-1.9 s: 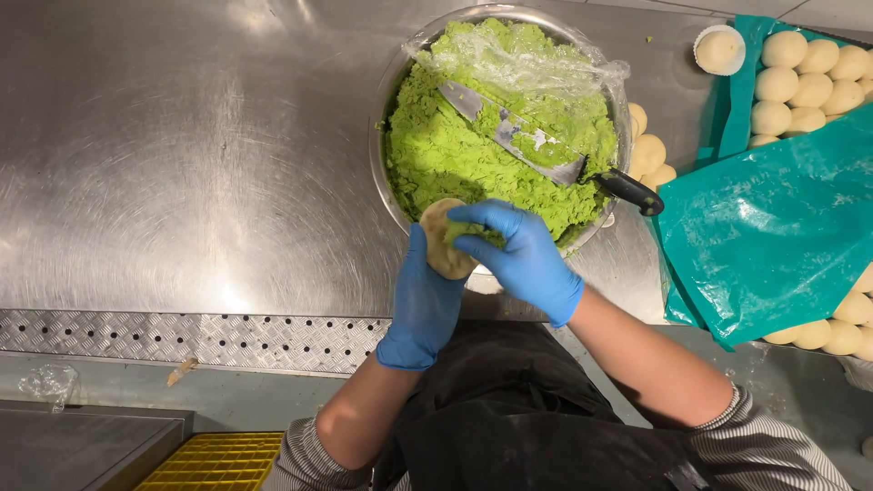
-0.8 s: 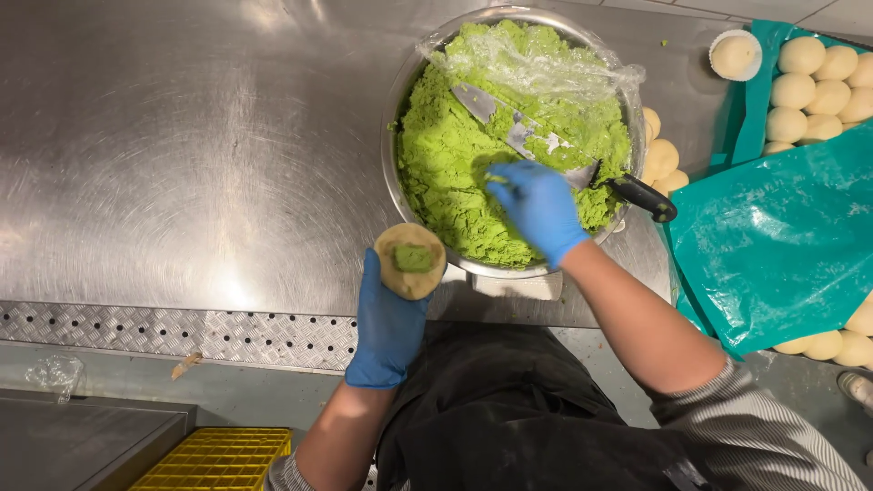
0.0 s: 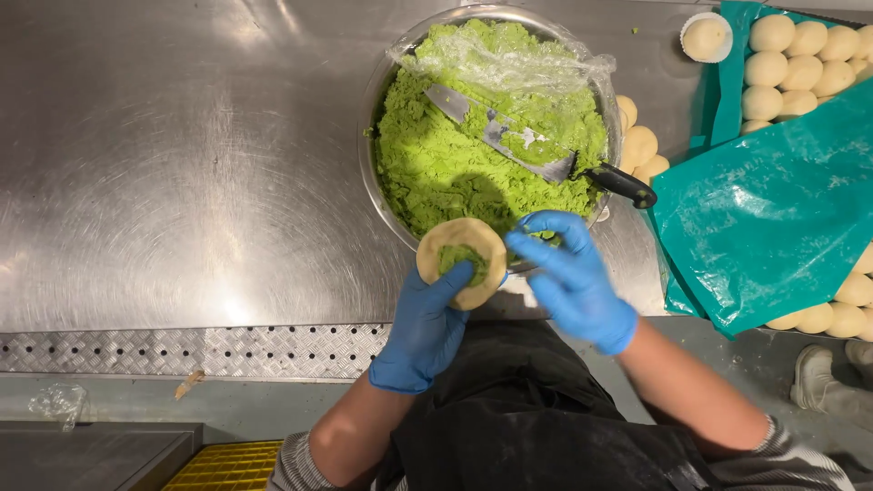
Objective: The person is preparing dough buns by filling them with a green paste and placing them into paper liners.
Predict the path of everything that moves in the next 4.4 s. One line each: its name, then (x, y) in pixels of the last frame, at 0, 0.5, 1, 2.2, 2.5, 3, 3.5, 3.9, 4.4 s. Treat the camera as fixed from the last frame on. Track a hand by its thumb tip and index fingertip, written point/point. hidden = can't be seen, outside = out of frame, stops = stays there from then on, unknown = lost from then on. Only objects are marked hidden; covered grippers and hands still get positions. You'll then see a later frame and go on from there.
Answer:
pale dough bun with green filling: (461, 262) (482, 277) (390, 260) (471, 238) (521, 246) (697, 303) outside outside outside
left hand: (461, 263)/(465, 229) (481, 283)/(486, 253) (370, 256)/(385, 238) (467, 233)/(485, 213) (510, 228)/(534, 217) (699, 304)/(701, 281) outside outside outside
right hand: (520, 282)/(504, 249) (529, 284)/(522, 268) (464, 211)/(462, 179) (486, 259)/(487, 238) (547, 277)/(533, 250) (735, 326)/(743, 304) outside outside outside

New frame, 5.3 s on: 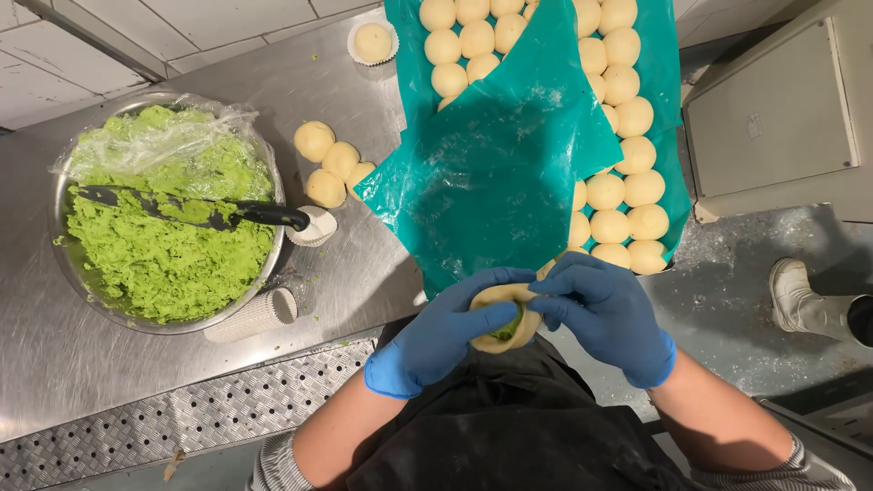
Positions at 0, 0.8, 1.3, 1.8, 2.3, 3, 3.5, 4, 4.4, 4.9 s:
pale dough bun with green filling: (503, 318) (531, 304) (508, 318) (514, 311) (516, 299) (511, 309) (495, 340) (500, 365) (502, 357) (501, 326)
left hand: (505, 310)/(533, 279) (523, 300)/(553, 276) (521, 320)/(544, 295) (514, 306)/(540, 273) (507, 299)/(534, 271) (509, 304)/(528, 270) (486, 307)/(523, 253) (448, 264)/(558, 256) (442, 257)/(550, 251) (443, 258)/(552, 253)
right hand: (534, 311)/(536, 300) (556, 302)/(562, 295) (534, 343)/(530, 320) (543, 323)/(545, 302) (539, 307)/(545, 294) (529, 326)/(530, 301) (509, 368)/(518, 343) (506, 388)/(510, 354) (505, 361)/(523, 350) (500, 353)/(514, 322)

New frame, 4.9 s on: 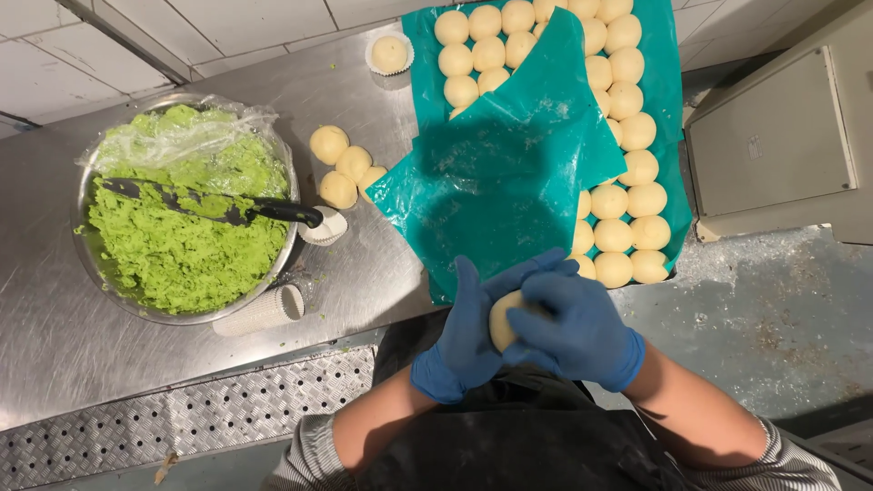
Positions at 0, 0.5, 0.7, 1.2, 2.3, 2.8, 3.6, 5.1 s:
pale dough bun with green filling: (510, 322) (515, 325) (522, 309) (442, 309) (409, 278) (447, 293) (541, 278) hidden
teal plastic cover sheet: (503, 170) (503, 170) (503, 170) (512, 172) (527, 70) stops
short stack of white paper liners: (325, 228) (325, 228) (325, 228) (325, 228) (325, 228) (325, 228) (347, 228) (479, 294)
left hand: (457, 253)/(562, 253) (477, 254)/(567, 274) (505, 287)/(532, 256) (435, 288)/(457, 285) (364, 253)/(408, 220) (405, 266)/(462, 225) (332, 233)/(325, 231) (464, 308)/(472, 265)
right hand: (508, 349)/(523, 320) (515, 354)/(531, 322) (518, 340)/(540, 323) (584, 184)/(591, 184) (592, 118)/(586, 123) (447, 330)/(448, 267) (545, 262)/(524, 251) (480, 282)/(486, 260)

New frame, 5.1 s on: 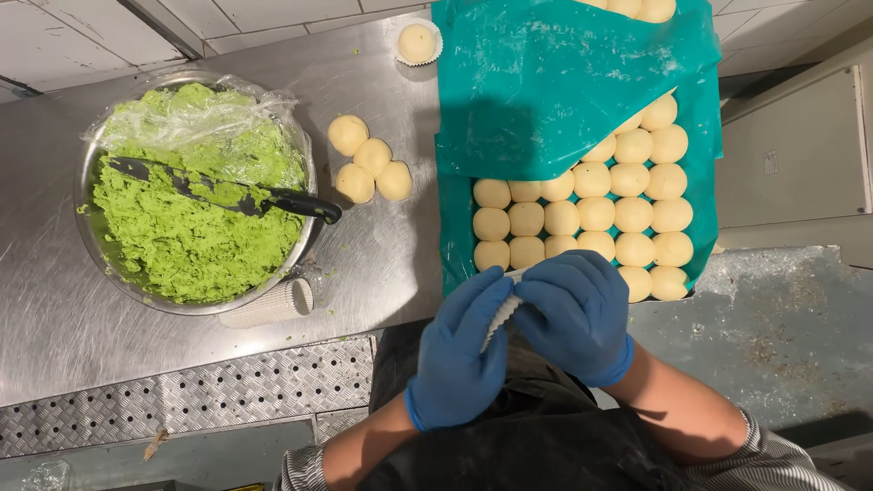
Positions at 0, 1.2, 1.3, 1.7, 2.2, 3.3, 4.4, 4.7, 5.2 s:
pale dough bun with green filling: hidden hidden hidden hidden hidden (543, 273) (446, 254) (408, 169) (440, 91)
teal plastic cover sheet: (566, 82) (566, 82) (566, 82) (566, 82) (566, 82) (566, 82) (583, 85) (578, 94) (663, 142)
white paper liner: hidden hidden hidden hidden (452, 230) (508, 278) (449, 254) (409, 168) (440, 91)
short stack of white paper liners: (502, 308) (476, 274) (462, 279) (414, 278) (349, 249) stops
left hand: (489, 324)/(503, 282) (464, 291)/(470, 250) (455, 291)/(461, 251) (402, 256)/(420, 248) (442, 250)/(398, 211) (488, 266)/(507, 245) (437, 258)/(439, 234) (398, 169)/(397, 156) (434, 89)/(424, 91)
right hand: (507, 297)/(519, 278) (496, 298)/(488, 281) (479, 289)/(478, 272) (424, 269)/(420, 261) (460, 219)/(462, 210) (545, 273)/(540, 236) (582, 132)/(604, 139) (624, 115)/(655, 122) (734, 173)/(741, 154)

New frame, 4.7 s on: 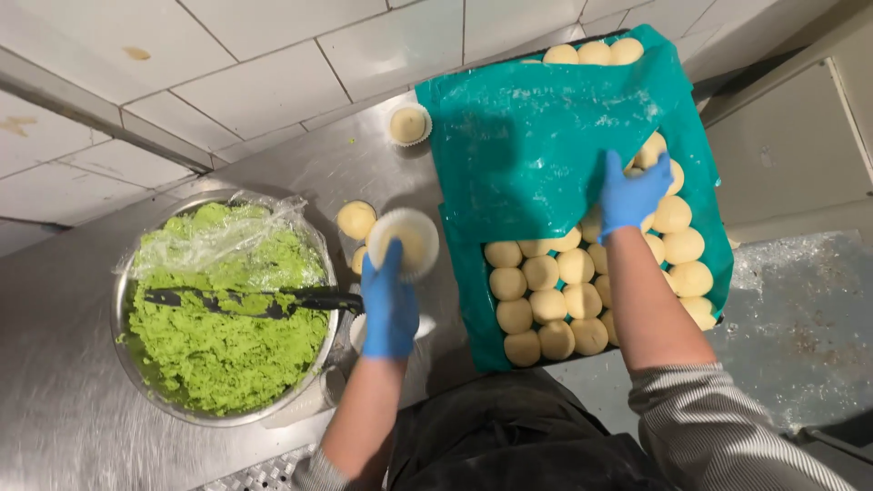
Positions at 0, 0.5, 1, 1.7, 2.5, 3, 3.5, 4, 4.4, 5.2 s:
pale dough bun with green filling: (402, 245) (421, 152) (394, 157) stops
pale dough ball: (397, 239) (397, 239) (397, 239) (397, 239) (439, 275) (451, 361) (449, 391) (405, 445) outside outside
teal plastic cover sheet: (552, 139) (642, 172) (691, 179) (551, 150) (550, 166) stops
white paper liner: (404, 244) (421, 152) (395, 157) stops
left hand: (393, 244)/(390, 229) (415, 149)/(405, 151) (464, 251)/(453, 231) (385, 379)/(372, 356) (369, 377)/(360, 343) (430, 364)/(427, 342) (414, 447)/(395, 414) outside outside outside
right hand: (600, 154)/(630, 157) (716, 197)/(718, 178) (798, 184)/(760, 147) (534, 198)/(541, 186) (427, 266)/(429, 262) (453, 373)/(438, 335) (441, 413)/(425, 384) (404, 470)/(381, 458) outside outside

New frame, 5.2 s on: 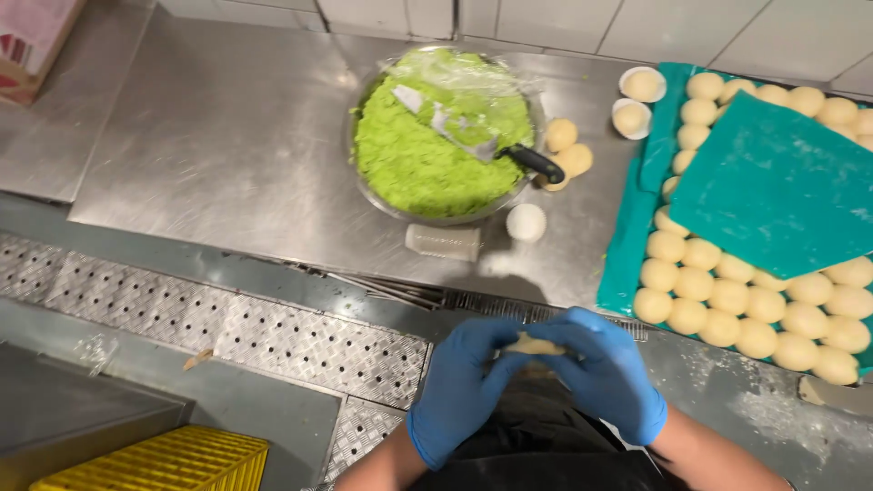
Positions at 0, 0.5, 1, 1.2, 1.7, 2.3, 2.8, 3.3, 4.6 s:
pale dough ball: (532, 349) (614, 273) (590, 235) (567, 230) (529, 211) (447, 218) (355, 221) (355, 231) (367, 226)
black-handled knife: (477, 138) (477, 138) (477, 138) (477, 138) (477, 138) (477, 138) (576, 144) (584, 161) (503, 124)
left hand: (522, 360)/(515, 328) (580, 300)/(571, 268) (561, 263)/(563, 241) (549, 240)/(554, 218) (514, 238)/(511, 205) (430, 218)/(451, 220) (336, 225)/(349, 220) (335, 237)/(346, 230) (345, 229)/(365, 222)
right hand: (540, 360)/(532, 330) (609, 296)/(604, 271) (587, 265)/(588, 234) (569, 260)/(569, 233) (539, 241)/(536, 232) (531, 195)/(542, 158) (631, 145)/(628, 127) (654, 137)/(646, 128) (431, 191)/(440, 166)

